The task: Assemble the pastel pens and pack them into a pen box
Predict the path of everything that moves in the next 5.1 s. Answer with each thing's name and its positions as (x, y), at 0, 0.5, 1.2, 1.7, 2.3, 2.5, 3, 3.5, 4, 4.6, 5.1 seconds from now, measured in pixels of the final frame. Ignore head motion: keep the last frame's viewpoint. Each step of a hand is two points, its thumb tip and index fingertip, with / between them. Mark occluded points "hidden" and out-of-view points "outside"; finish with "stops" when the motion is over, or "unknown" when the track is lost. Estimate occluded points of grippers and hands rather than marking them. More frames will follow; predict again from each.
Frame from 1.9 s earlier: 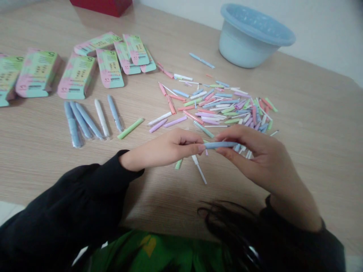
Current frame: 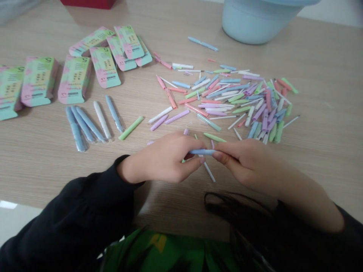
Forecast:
blue pen front section with refill: (200, 153) (201, 152) (200, 148) (200, 148) (204, 147) (208, 146) (212, 151) (203, 143) stops
blue pen rear barrel: (212, 153) (211, 151) (226, 151) (226, 152) (215, 149) (228, 148) (238, 152) (237, 147) (227, 147) (240, 147) (241, 149)
left hand: (202, 159)/(207, 161) (204, 155)/(214, 157) (207, 153)/(208, 155) (207, 152)/(208, 155) (206, 152)/(213, 147) (204, 149)/(214, 152) (207, 154)/(202, 165) (212, 150)/(220, 151) (211, 149)/(221, 147) stops
right hand: (215, 153)/(219, 164) (216, 151)/(216, 159) (217, 155)/(217, 149) (217, 156)/(217, 149) (214, 147)/(223, 158) (215, 149)/(222, 154) (220, 154)/(225, 158) (220, 146)/(224, 151) (224, 139)/(228, 152) (225, 147)/(230, 143) (225, 151)/(230, 148)

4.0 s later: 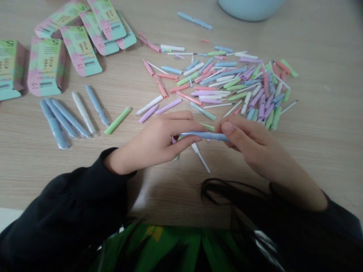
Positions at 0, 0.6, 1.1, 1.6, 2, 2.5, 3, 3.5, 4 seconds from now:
blue pen front section with refill: (197, 134) (198, 132) (197, 133) (193, 132) (198, 138) (196, 135) (197, 136) (204, 137) (205, 141)
blue pen rear barrel: (221, 137) (235, 136) (237, 138) (232, 139) (234, 143) (215, 138) (218, 139) (230, 141) (227, 143)
left hand: (204, 140)/(215, 137) (205, 138)/(215, 135) (205, 139)/(215, 136) (203, 139)/(211, 138) (202, 144)/(205, 141) (202, 140)/(207, 145) (204, 142)/(214, 144) (201, 137)/(210, 144) (205, 144)/(212, 151)
right hand: (217, 128)/(223, 143) (219, 137)/(224, 132) (219, 141)/(224, 138) (218, 144)/(225, 144) (215, 142)/(222, 145) (217, 137)/(227, 149) (217, 135)/(226, 151) (217, 145)/(221, 150) (212, 144)/(222, 159)

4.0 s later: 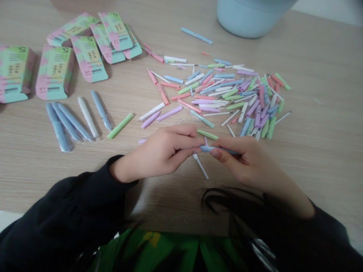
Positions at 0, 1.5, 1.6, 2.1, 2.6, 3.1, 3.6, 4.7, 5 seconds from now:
blue pen front section with refill: (204, 149) (209, 144) (210, 146) (205, 144) (206, 144) (204, 147) (208, 140) (201, 145) (204, 143)
blue pen rear barrel: (224, 151) (232, 136) (234, 136) (223, 138) (227, 140) (232, 134) (245, 129) (224, 137) (223, 135)
left hand: (204, 151)/(210, 158) (215, 148)/(215, 160) (216, 149)/(211, 162) (212, 148)/(193, 163) (212, 148)/(209, 165) (208, 156)/(212, 158) (206, 148)/(207, 155) (208, 151)/(207, 158) (208, 148)/(214, 150)
right hand: (210, 152)/(220, 166) (216, 137)/(208, 140) (217, 139)/(211, 141) (230, 138)/(231, 136) (198, 153)/(207, 145) (213, 145)/(214, 141) (223, 137)/(224, 133) (205, 145)/(208, 138) (232, 128)/(224, 131)

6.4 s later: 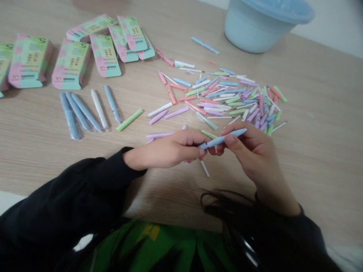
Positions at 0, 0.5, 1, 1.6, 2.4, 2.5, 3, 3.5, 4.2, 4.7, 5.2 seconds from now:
blue pen front section with refill: (202, 147) (208, 145) (213, 145) (216, 141) (212, 137) (211, 138) (198, 141) (202, 138) (216, 141) (213, 132) (197, 129)
blue pen rear barrel: (227, 138) (235, 133) (239, 136) (247, 135) (251, 133) (249, 134) (234, 135) (237, 135) (261, 131) (350, 122) (231, 119)
left hand: (209, 154)/(215, 158) (218, 155)/(206, 162) (216, 148)/(212, 164) (213, 146)/(213, 157) (211, 143)/(212, 141) (211, 146)/(206, 145) (211, 153)/(205, 156) (209, 146)/(208, 148) (216, 147)/(209, 160) (209, 133)/(207, 149) (197, 131)/(195, 139)
right hand: (223, 137)/(223, 137) (231, 132)/(228, 134) (230, 138)/(227, 139) (231, 139)/(229, 137) (235, 133)/(235, 132) (232, 135)/(231, 133) (223, 136)/(223, 136) (225, 136)/(224, 134) (262, 129)/(251, 132) (347, 108)/(351, 118) (223, 116)/(224, 122)

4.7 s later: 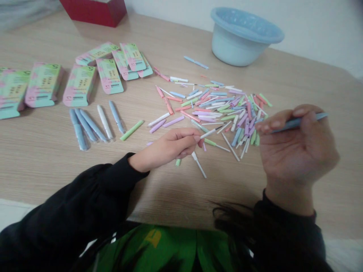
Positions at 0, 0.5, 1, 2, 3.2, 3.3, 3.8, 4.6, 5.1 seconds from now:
blue pen front section with refill: (204, 136) (192, 135) (177, 122) (171, 130) stops
blue pen rear barrel: (299, 122) (222, 125) (213, 127) stops
short green pen barrel: (211, 143) (211, 143) (211, 143) (188, 138) (162, 140) (164, 138) (166, 135) (127, 139) (134, 148)
white pen refill: hidden hidden hidden hidden (216, 143) (214, 134) (220, 162) (210, 147) (205, 139)
left hand: (201, 137)/(201, 151) (192, 137)/(191, 144) (176, 126)/(175, 128) (182, 148)/(186, 138) (164, 144)/(175, 140) (163, 143)/(174, 136) (171, 137)/(173, 139) (134, 133)/(128, 138) (134, 139)/(131, 135)
right hand: (295, 113)/(296, 120) (214, 122)/(215, 127) (210, 132)/(205, 128) (203, 142)/(197, 141) (214, 144)/(205, 141) (218, 137)/(208, 130) (212, 182)/(212, 174) (205, 145)/(205, 147) (207, 146)/(207, 144)

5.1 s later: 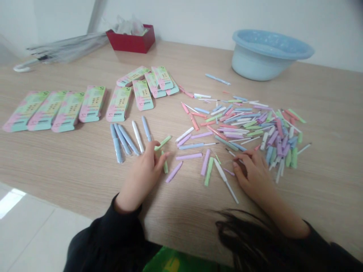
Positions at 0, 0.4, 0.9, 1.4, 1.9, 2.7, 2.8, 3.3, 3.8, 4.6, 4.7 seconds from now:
green capped pen section: (163, 143) (165, 144) (208, 156) (204, 154) (200, 153) (245, 151) (241, 154) (245, 123) (203, 156) (205, 163) (205, 164)
white pen refill: (234, 156) (239, 157) (243, 159) (248, 161) stops
left hand: (165, 153)/(161, 149) (160, 146)/(158, 146) (207, 160)/(206, 159) (218, 149)/(214, 164) (205, 158)/(207, 162) (235, 160)/(234, 159) (232, 160)/(234, 161) (246, 137)/(238, 148) (214, 160)/(216, 167) (220, 173)/(219, 172) (221, 173)/(221, 172)
right hand: (236, 164)/(234, 161) (240, 164)/(236, 160) (218, 164)/(212, 150) (215, 164)/(210, 171) (242, 163)/(238, 163) (257, 158)/(252, 156) (260, 157)/(255, 155) (263, 156)/(257, 152) (238, 169)/(231, 165) (235, 176)/(229, 175) (235, 175)/(230, 176)

